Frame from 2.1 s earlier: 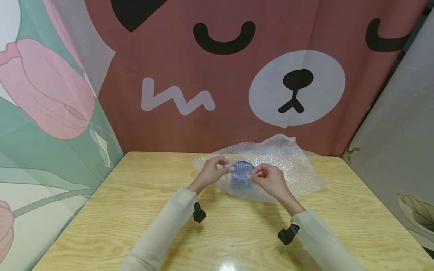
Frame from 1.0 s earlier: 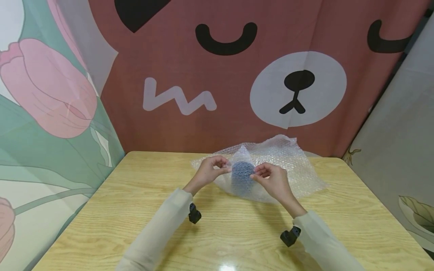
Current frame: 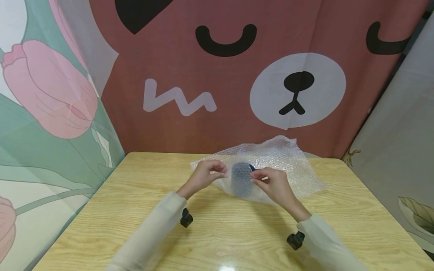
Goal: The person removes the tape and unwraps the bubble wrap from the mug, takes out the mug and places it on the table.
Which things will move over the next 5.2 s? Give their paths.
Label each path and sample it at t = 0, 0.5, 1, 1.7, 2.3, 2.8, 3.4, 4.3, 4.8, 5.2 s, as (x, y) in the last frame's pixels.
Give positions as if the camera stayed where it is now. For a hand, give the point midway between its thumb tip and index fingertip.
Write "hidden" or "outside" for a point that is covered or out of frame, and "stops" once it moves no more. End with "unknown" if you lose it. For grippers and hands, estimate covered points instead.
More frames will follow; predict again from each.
clear bubble wrap sheet: (264, 169) (262, 170) (262, 172) (259, 176) (258, 180) (257, 181) stops
left hand: (229, 175) (225, 184) (219, 199) (222, 208) (220, 216) (221, 221) (219, 223) (225, 201) (226, 185) (226, 191)
right hand: (253, 179) (251, 187) (248, 198) (246, 214) (251, 219) (251, 224) (247, 228) (244, 212) (251, 180) (257, 166)

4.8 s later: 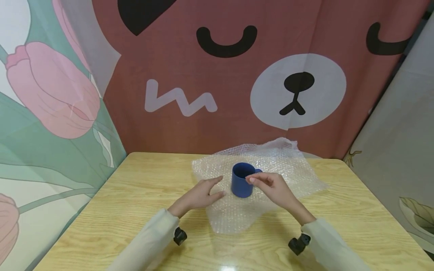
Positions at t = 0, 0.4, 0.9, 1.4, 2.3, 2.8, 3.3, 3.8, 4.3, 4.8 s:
left hand: (226, 184) (226, 191) (229, 203) (227, 211) stops
right hand: (251, 180) (257, 166) (261, 162) (260, 163) (256, 171) stops

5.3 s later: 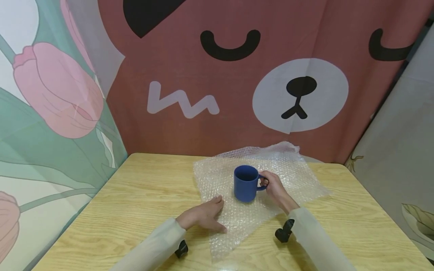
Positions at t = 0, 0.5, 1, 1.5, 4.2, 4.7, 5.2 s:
clear bubble wrap sheet: (255, 190) (255, 190) (255, 190) (253, 189) (236, 187) (239, 185) (241, 184)
blue mug: (246, 184) (246, 182) (249, 179) (258, 178) hidden hidden (320, 173)
right hand: (264, 177) (265, 176) (269, 176) (278, 174) unknown

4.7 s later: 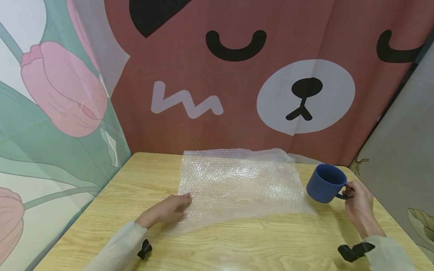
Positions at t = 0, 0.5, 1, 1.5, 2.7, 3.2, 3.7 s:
left hand: (190, 207) (194, 207) (202, 209) stops

